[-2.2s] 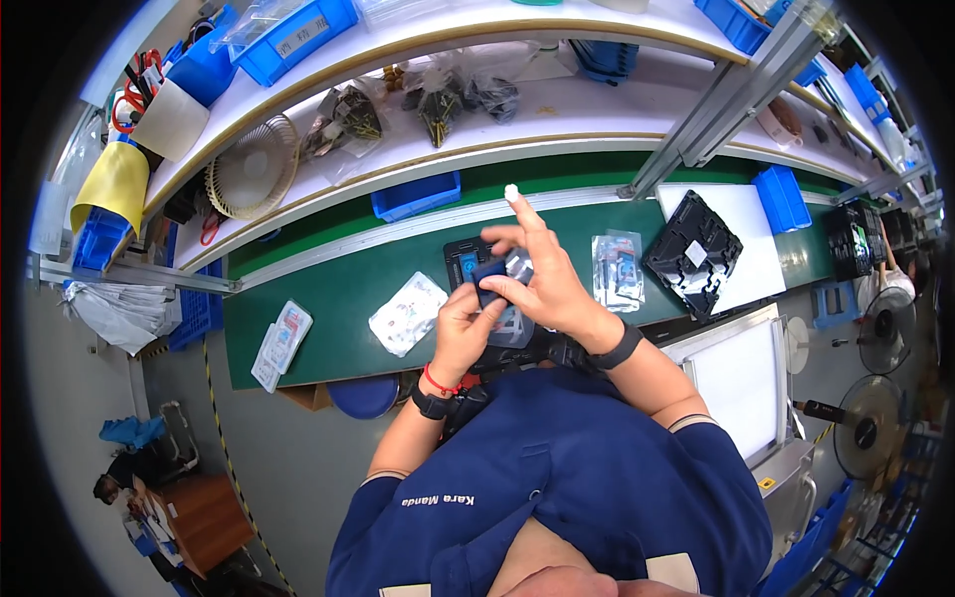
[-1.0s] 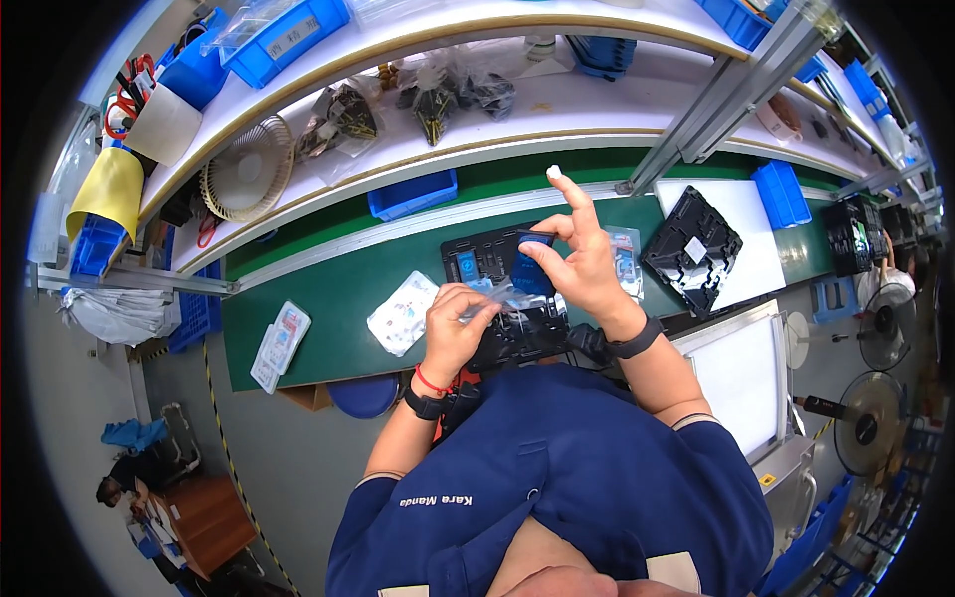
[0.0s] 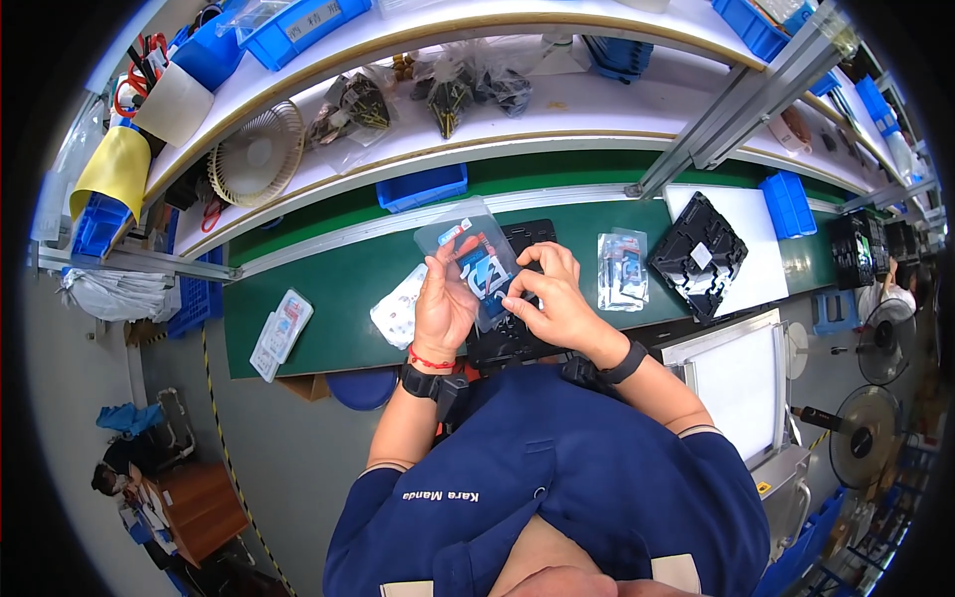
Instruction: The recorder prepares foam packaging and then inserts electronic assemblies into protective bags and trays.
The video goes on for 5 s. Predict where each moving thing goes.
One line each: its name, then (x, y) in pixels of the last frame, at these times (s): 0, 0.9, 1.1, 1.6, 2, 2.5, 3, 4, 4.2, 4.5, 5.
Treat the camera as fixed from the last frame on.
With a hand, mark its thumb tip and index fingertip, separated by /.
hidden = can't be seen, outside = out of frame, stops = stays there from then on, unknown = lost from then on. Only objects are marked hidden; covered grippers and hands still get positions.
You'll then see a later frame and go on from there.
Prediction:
blue and black battery: (486, 279) (493, 282) (531, 292) (583, 278) (619, 269) stops
clear printed bag: (469, 260) (482, 266) (526, 273) (623, 260) stops
blue and black battery: (476, 261) (476, 261) (476, 261) (476, 261) (468, 268) (454, 268) (428, 238) (419, 252) (421, 252) (416, 253) (427, 259)
left hand: (423, 257)/(460, 231) (427, 258)/(461, 235) (481, 258)/(504, 241) (463, 320)/(447, 298) (496, 338)/(467, 292) (483, 294)/(481, 277) (459, 273)/(467, 258) (456, 280)/(461, 264) (458, 281)/(463, 265) (449, 278)/(454, 260) (460, 284)/(465, 268)
right hand: (510, 305)/(519, 297) (549, 281)/(569, 260) (552, 286)/(549, 277) (590, 264)/(604, 246) (479, 261)/(479, 248) (479, 260)/(479, 248) (498, 271)/(502, 261) (497, 267)/(502, 263) (498, 271)/(500, 270) stops

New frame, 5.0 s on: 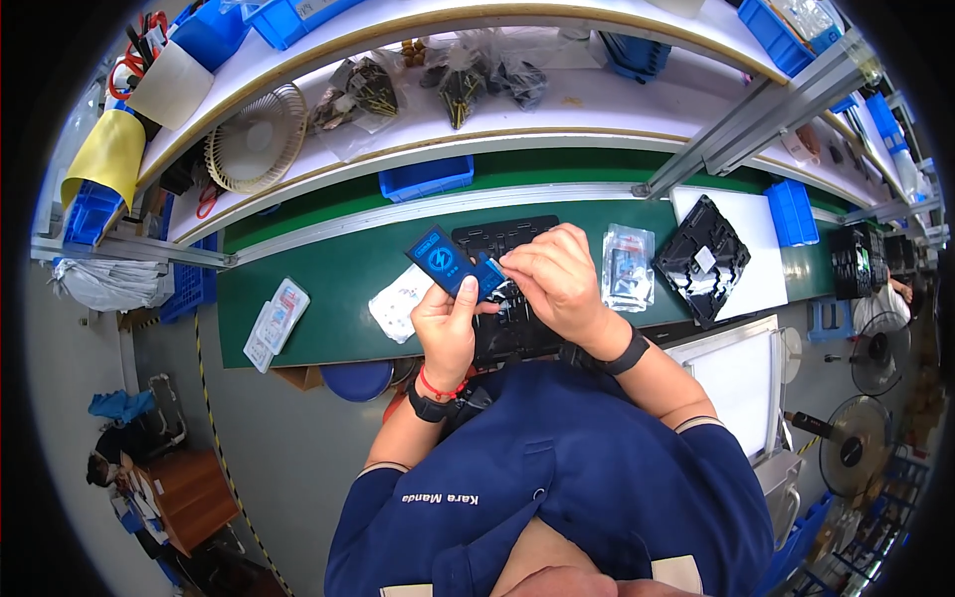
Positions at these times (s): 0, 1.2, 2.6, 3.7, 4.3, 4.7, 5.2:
blue and black battery: (455, 267) (469, 275) (461, 278) (453, 279) (443, 273) (489, 295) (523, 274)
small white adhesive strip: (497, 267) (506, 273) (504, 267) hidden hidden (544, 177) (574, 199)
left hand: (469, 281)/(473, 265) (482, 289)/(488, 276) (483, 288)/(486, 272) (482, 284)/(491, 273) (472, 277)/(481, 267) (519, 309)/(517, 291) (438, 314)/(431, 298)
right hand: (513, 274)/(513, 263) (519, 276)/(515, 269) (516, 272)/(515, 262) (516, 275)/(522, 269) (536, 284)/(546, 278) (517, 276)/(553, 200) (552, 261)/(582, 211)

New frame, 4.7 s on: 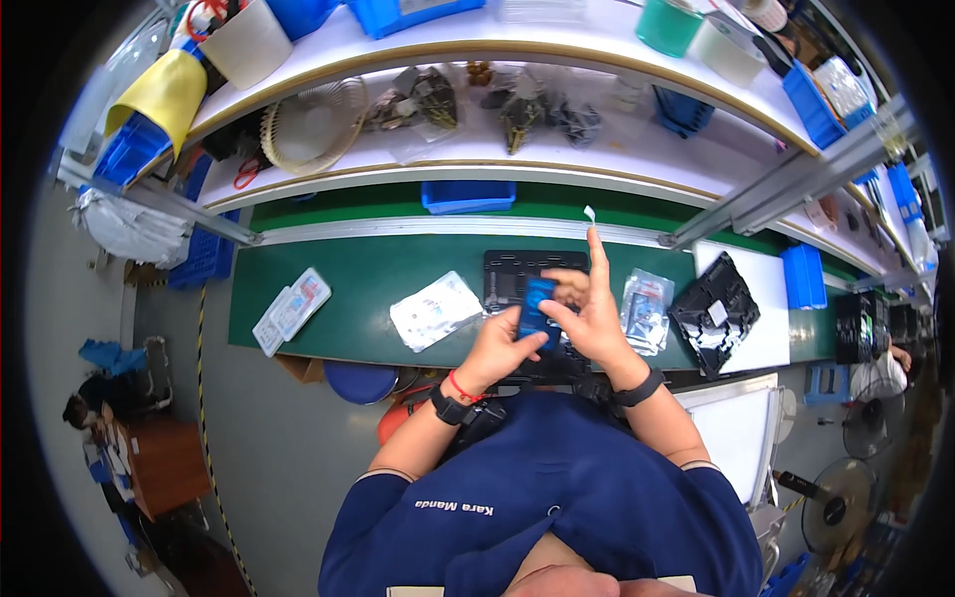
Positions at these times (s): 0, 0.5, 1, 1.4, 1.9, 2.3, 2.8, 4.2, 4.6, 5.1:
blue and black battery: (539, 313) (565, 303) (563, 306) (556, 294) (550, 297) (540, 315) (520, 300) (637, 313) (645, 313) (645, 313)
clear printed bag: (437, 309) (437, 309) (446, 307) (461, 296) (515, 304) (535, 329) (508, 285) (643, 309) stops
black plastic tray: (536, 316) (536, 316) (536, 316) (536, 316) (536, 316) (536, 316) (536, 316) (530, 316) (544, 314) (726, 331)
small white adhesive strip: (589, 213) (610, 238) (609, 239) (596, 207) (573, 195) (567, 215) hidden hidden hidden hidden
left hand: (544, 335)/(545, 318) (456, 329)/(451, 313) (452, 322)/(448, 322) (443, 293)/(438, 296) (498, 320)/(495, 318) (500, 303)/(517, 300) (452, 273)/(479, 253) (491, 339)/(473, 323) (500, 331)/(488, 310) (474, 319)/(467, 309)
right hand: (549, 302)/(594, 236) (581, 294)/(615, 251) (583, 294)/(615, 250) (570, 281)/(606, 227) (553, 280)/(583, 217) (554, 296)/(582, 236) (542, 323)/(544, 316) (639, 318)/(651, 306) (575, 340)/(587, 323) (732, 363)/(739, 354)

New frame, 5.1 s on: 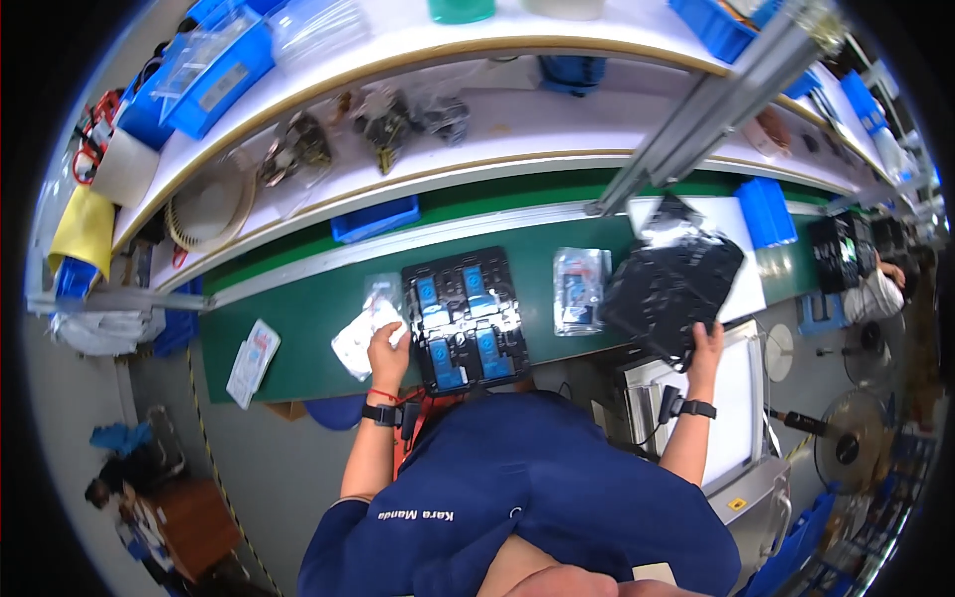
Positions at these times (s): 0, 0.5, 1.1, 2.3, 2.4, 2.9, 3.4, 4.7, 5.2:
black plastic tray: (671, 294) (660, 274) stops
blue and black battery: (476, 287) (476, 287) (481, 286) (439, 320) (430, 327) (419, 341) (414, 345) (397, 347) (414, 350)
left hand: (409, 336)/(400, 328) (403, 361)/(389, 346) (387, 355)/(384, 349) (445, 341)/(451, 325) (438, 345)/(445, 330) (424, 361)/(428, 352) (421, 365)/(424, 352) (410, 364)/(413, 354) (421, 366)/(421, 361)
right hand: (692, 324)/(700, 312) (654, 290)/(668, 284) (474, 282)/(486, 268) (432, 310)/(437, 309) (443, 297)/(445, 295) (455, 341)/(460, 339) (454, 353)/(456, 349) (453, 348)/(457, 345) (461, 352)/(464, 351)

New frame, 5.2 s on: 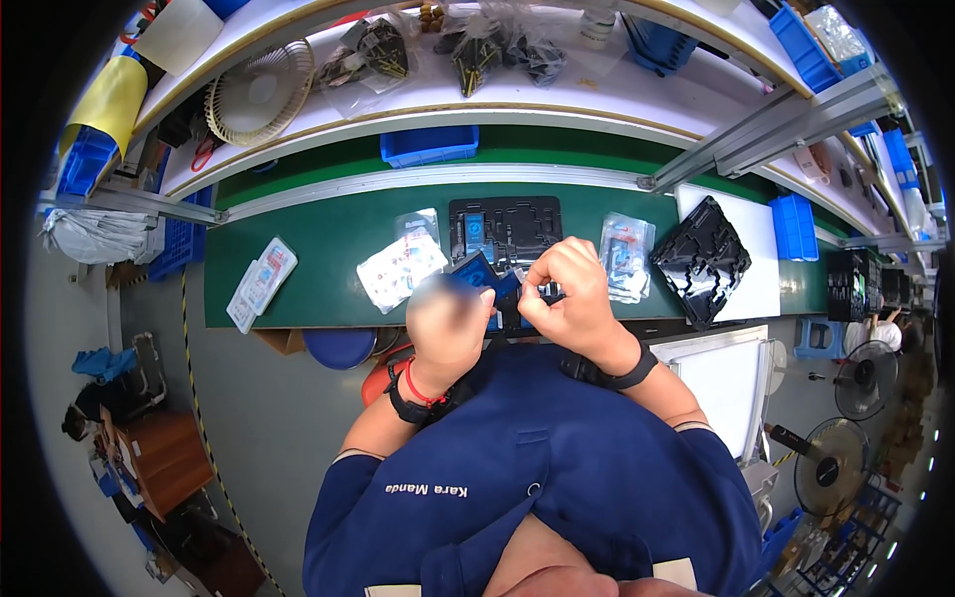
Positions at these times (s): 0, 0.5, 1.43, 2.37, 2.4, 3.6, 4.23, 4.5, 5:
blue and black battery: (479, 278) (465, 266) (553, 277) (527, 238) (522, 242) (496, 265) (607, 254) (621, 256) (624, 260)
clear printed bag: (419, 237) (419, 237) (422, 240) (500, 286) (499, 286) (482, 240) (608, 238) (624, 253) (625, 254)
small white adhesive strip: (521, 278) hidden hidden (591, 154) (583, 157) hidden hidden hidden hidden
left hand: (488, 295)/(488, 290) (475, 286)/(474, 272) (430, 256)/(428, 252) (480, 267)/(491, 273) (480, 267)/(493, 272) (443, 233)/(477, 217) (469, 261)/(459, 235) (426, 291)/(413, 267) (425, 291)/(419, 268)
right hand: (534, 286)/(542, 285) (552, 285)/(556, 276) (569, 266)/(602, 218) (543, 216)/(582, 160) (536, 223)/(573, 164) (514, 287)/(532, 266) (614, 260)/(619, 249) (617, 258)/(633, 246) (476, 241)/(481, 216)

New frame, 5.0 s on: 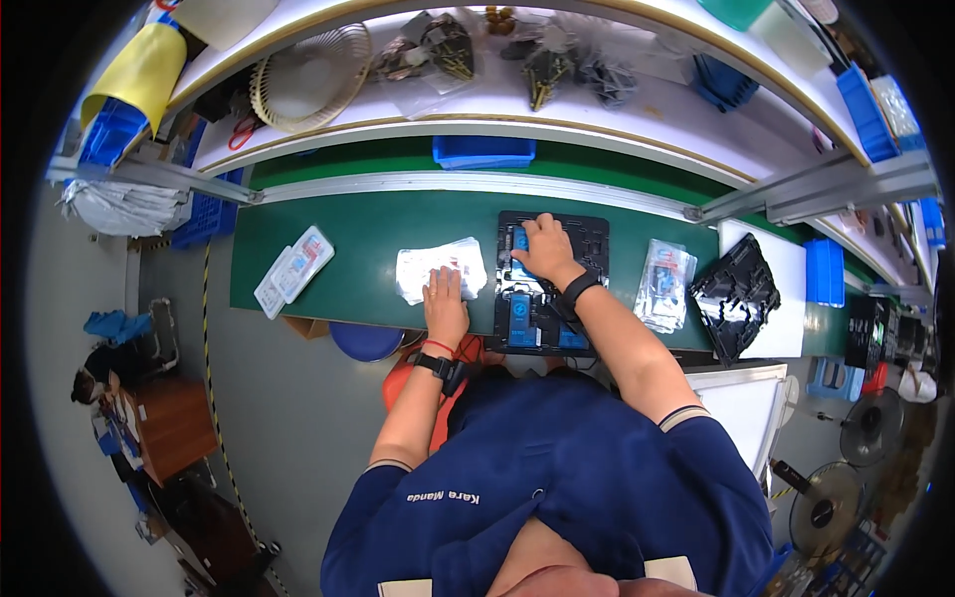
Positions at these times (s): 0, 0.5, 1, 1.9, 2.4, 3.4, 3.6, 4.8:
blue and black battery: (522, 251) (536, 259) (567, 273) (580, 310) (664, 292) stops
clear printed bag: (442, 270) (441, 271) (495, 272) (562, 308) (663, 283) (671, 289) stops
blue and black battery: (521, 319) (521, 319) (521, 319) (521, 319) (521, 319) (512, 291) (504, 289) (486, 288)
small white adhesive strip: hidden hidden hidden hidden hidden (544, 311) (551, 297) (571, 311)
left hand: (462, 297)/(459, 274) (451, 288)/(447, 290) (501, 286)/(493, 280) (529, 268)/(546, 269) (487, 314)/(483, 293) (525, 304)/(533, 299) (519, 296)/(531, 287) (508, 295)/(506, 277)
right hand: (519, 253)/(526, 228) (545, 249)/(547, 231) (573, 255)/(579, 239) (581, 275)/(591, 239) (675, 264)/(679, 262) (554, 281)/(560, 263) (569, 310)/(573, 305) (575, 325)/(585, 318)

